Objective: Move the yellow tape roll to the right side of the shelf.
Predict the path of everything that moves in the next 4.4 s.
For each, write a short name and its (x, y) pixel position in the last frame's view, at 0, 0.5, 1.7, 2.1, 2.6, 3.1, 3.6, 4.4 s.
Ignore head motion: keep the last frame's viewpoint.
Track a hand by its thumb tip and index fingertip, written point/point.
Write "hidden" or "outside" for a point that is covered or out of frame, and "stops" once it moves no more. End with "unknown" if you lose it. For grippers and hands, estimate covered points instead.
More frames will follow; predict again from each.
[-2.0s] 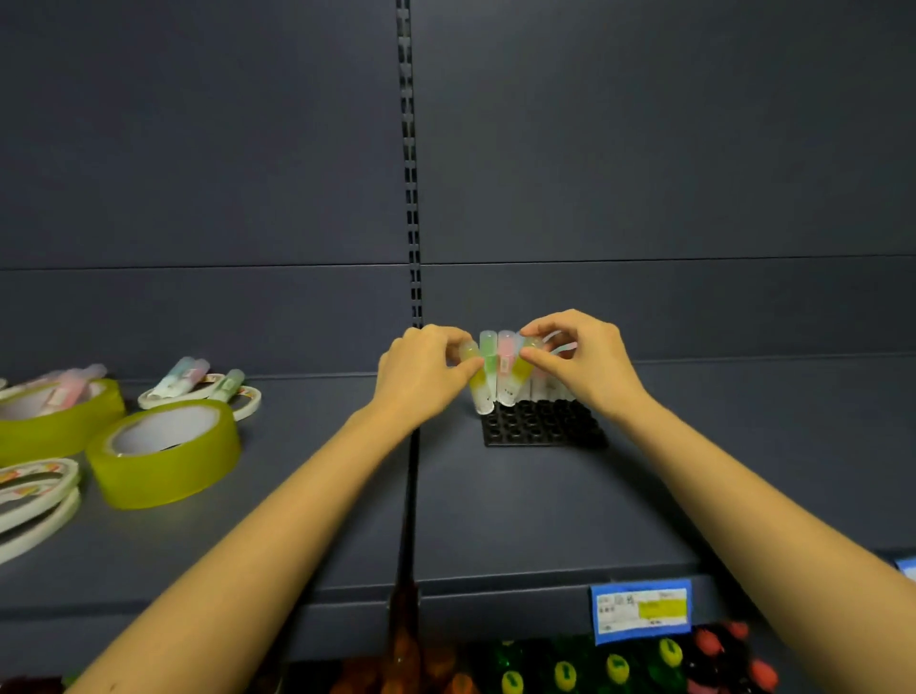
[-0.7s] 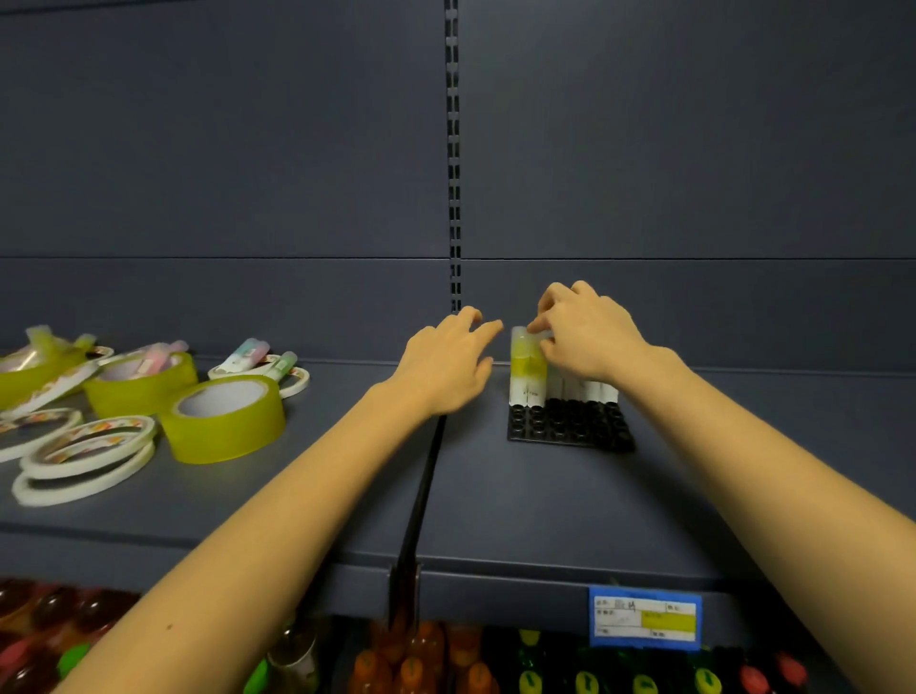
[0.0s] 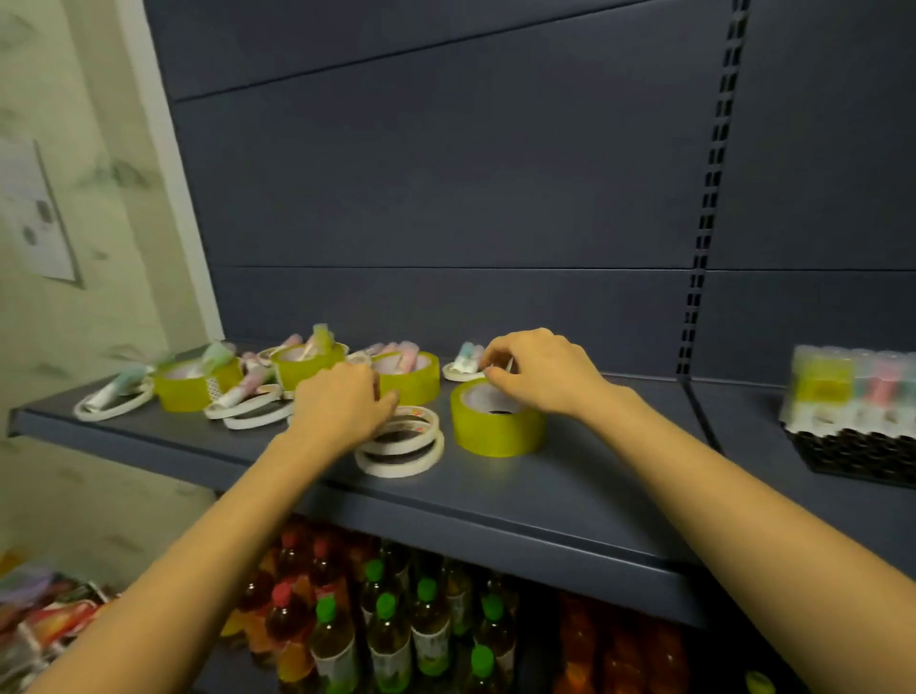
thin white tape roll: (399, 429) (364, 410) outside outside outside outside outside outside
thin white tape roll: (401, 455) (401, 455) outside hidden hidden outside outside outside
left hand: (399, 382)/(372, 402) (339, 394)/(302, 426) outside/(893, 498) outside outside outside outside outside
right hand: (484, 363)/(476, 359) (406, 384)/(418, 390) outside unknown

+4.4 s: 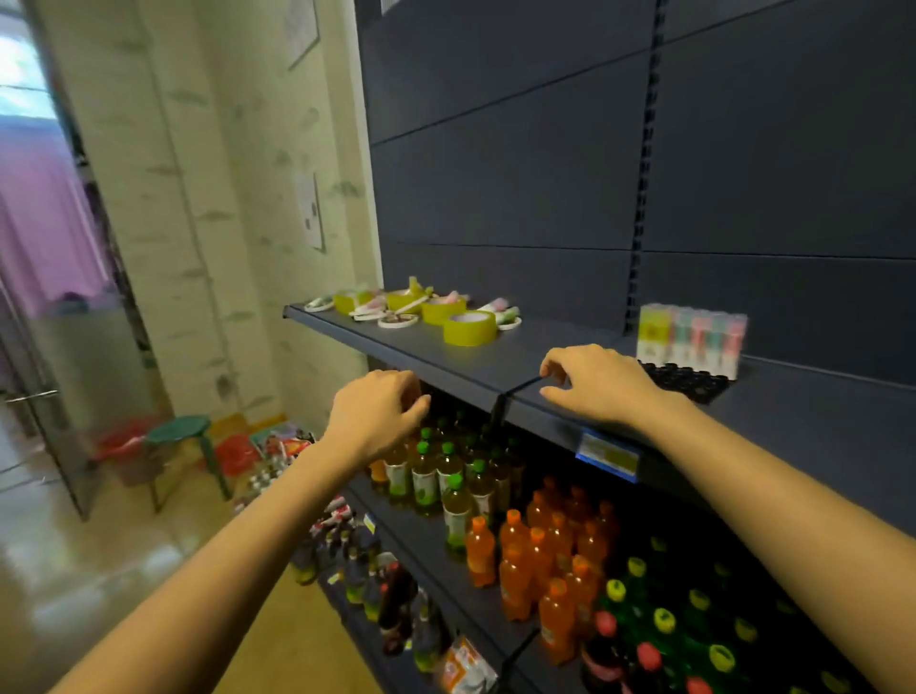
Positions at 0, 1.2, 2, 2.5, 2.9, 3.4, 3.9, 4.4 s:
thin white tape roll: (409, 303) (409, 303) (410, 290) (486, 295) (555, 335) (586, 327) (612, 303) (637, 303)
pink-capped tube: (447, 298) (447, 298) (452, 279) (536, 295) (634, 343) (664, 331) (672, 334) (677, 340)
left hand: (431, 387)/(419, 388) (377, 299)/(375, 304) (403, 296)/(406, 295) (472, 300)/(482, 298) (539, 343)/(552, 339) (570, 333)/(580, 334) (594, 316)/(592, 316) (619, 320)/(615, 319)
right hand: (536, 379)/(537, 365) (435, 284)/(450, 285) (447, 264)/(461, 256) (527, 276)/(548, 265) (621, 321)/(650, 305) (658, 314)/(675, 301) (665, 305)/(683, 301) (675, 305)/(682, 300)

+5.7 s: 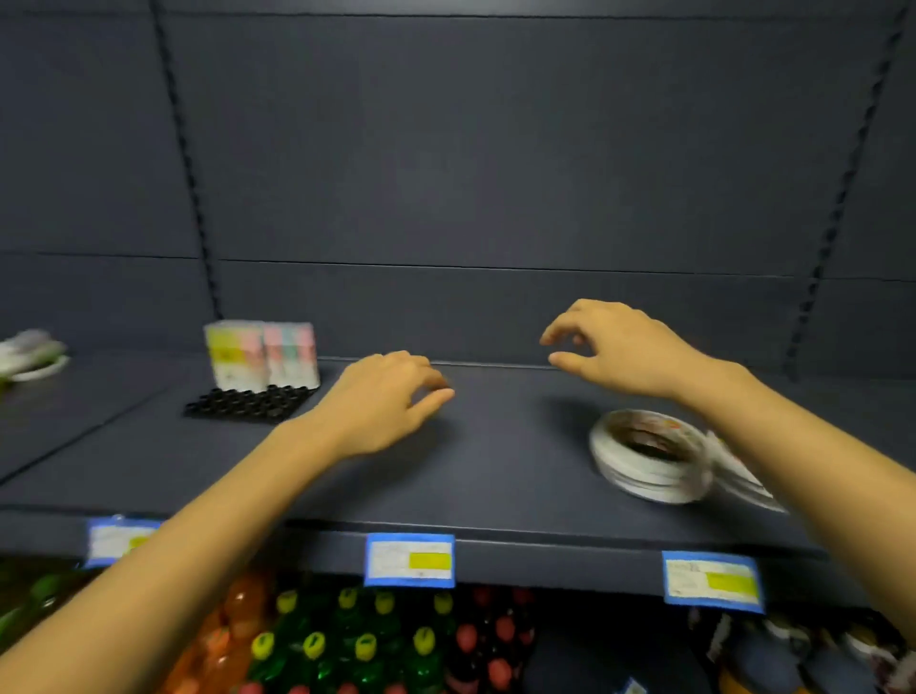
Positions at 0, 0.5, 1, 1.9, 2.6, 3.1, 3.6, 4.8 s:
yellow tape roll: outside outside outside outside outside outside (202, 651) (499, 431)
yellow tape roll: outside outside outside outside outside (13, 413) (192, 490) (400, 431)
left hand: (453, 386)/(452, 384) outside outside outside outside outside (155, 440)/(111, 448) (372, 399)/(342, 419)
right hand: (545, 351)/(535, 337) (98, 405)/(106, 386) outside outside/(13, 351) outside (35, 451)/(8, 506) (317, 611)/outside (528, 410)/(554, 427)

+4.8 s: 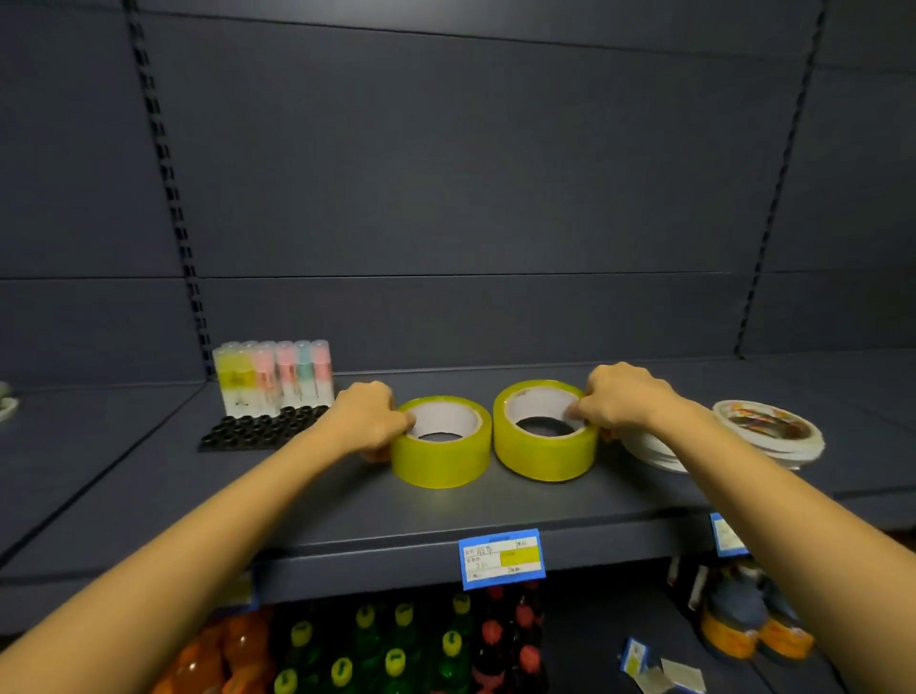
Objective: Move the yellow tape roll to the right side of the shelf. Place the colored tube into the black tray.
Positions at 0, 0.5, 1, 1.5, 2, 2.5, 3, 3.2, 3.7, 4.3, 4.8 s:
green-capped tube: outside outside outside outside outside outside outside outside outside (167, 404) (270, 384)
blue-capped tube: outside outside outside outside outside outside outside outside outside (90, 394) (235, 386)
left hand: (408, 413)/(384, 435) (303, 421)/(272, 398) outside outside outside outside outside outside outside (84, 375)/(80, 364) (239, 378)/(225, 366)
right hand: (562, 407)/(591, 420) (417, 402)/(421, 372) outside/(0, 470) outside outside outside/(5, 365) outside outside outside/(6, 351) (181, 375)/(199, 356) (275, 363)/(298, 346)

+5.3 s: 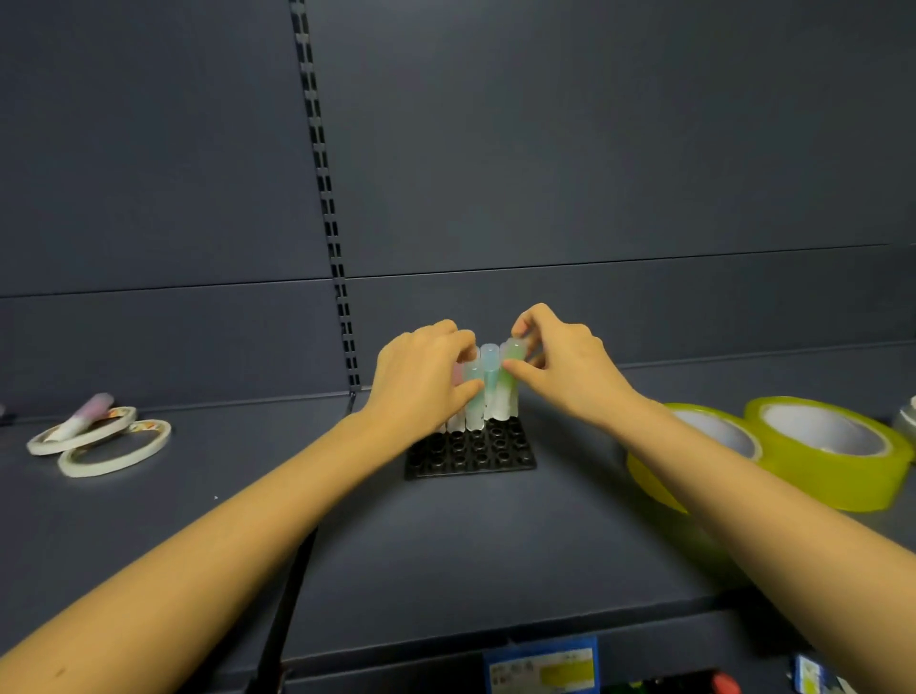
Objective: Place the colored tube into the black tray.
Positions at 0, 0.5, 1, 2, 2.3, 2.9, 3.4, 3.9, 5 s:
green-capped tube: (507, 379) (494, 394) (492, 386) stops
purple-capped tube: (82, 418) (82, 418) (82, 418) (82, 418) (60, 421) (86, 401) (35, 394) outside (509, 506)
pink-capped tube: outside outside outside outside outside outside outside outside (357, 440)
left hand: (482, 371)/(470, 355) (452, 360)/(457, 341) (230, 425)/(227, 429) outside outside outside outside outside (365, 414)/(354, 399)
right hand: (504, 358)/(514, 336) (487, 351)/(485, 343) (361, 389)/(351, 366) (1, 449)/(13, 447) (20, 408)/(62, 400) (50, 375)/(91, 353) (34, 366)/(68, 351) (48, 389)/(76, 367) (552, 450)/(580, 420)

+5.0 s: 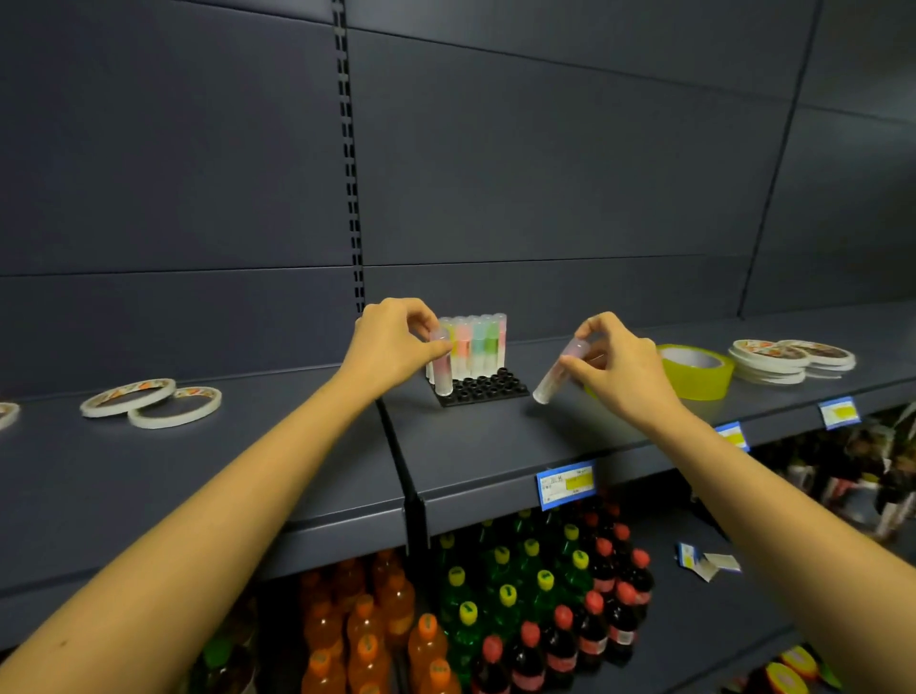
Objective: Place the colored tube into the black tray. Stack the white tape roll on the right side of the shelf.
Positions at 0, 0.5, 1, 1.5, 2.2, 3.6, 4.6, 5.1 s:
purple-capped tube: (560, 371) (521, 336) (507, 345) (507, 339) (507, 339) (507, 339) (507, 339) hidden
thin white tape roll: (127, 398) (127, 398) (127, 398) (127, 398) (127, 398) (131, 396) (159, 366) (391, 369)
thin white tape roll: (175, 406) (175, 406) (175, 406) (175, 406) (175, 406) (175, 406) (199, 393) (435, 400)
left hand: (448, 342)/(438, 334) (449, 329)/(439, 318) (446, 330)/(435, 319) (449, 334)/(436, 329) (374, 353)/(362, 323) (63, 381)/(32, 406) (96, 350)/(47, 373) (341, 349)/(303, 371)
right hand: (562, 357)/(575, 339) (521, 324)/(528, 305) (502, 319)/(501, 314) (482, 292)/(479, 290) (424, 318)/(408, 312) (202, 372)/(215, 365) (225, 369)/(270, 379) (466, 377)/(509, 402)

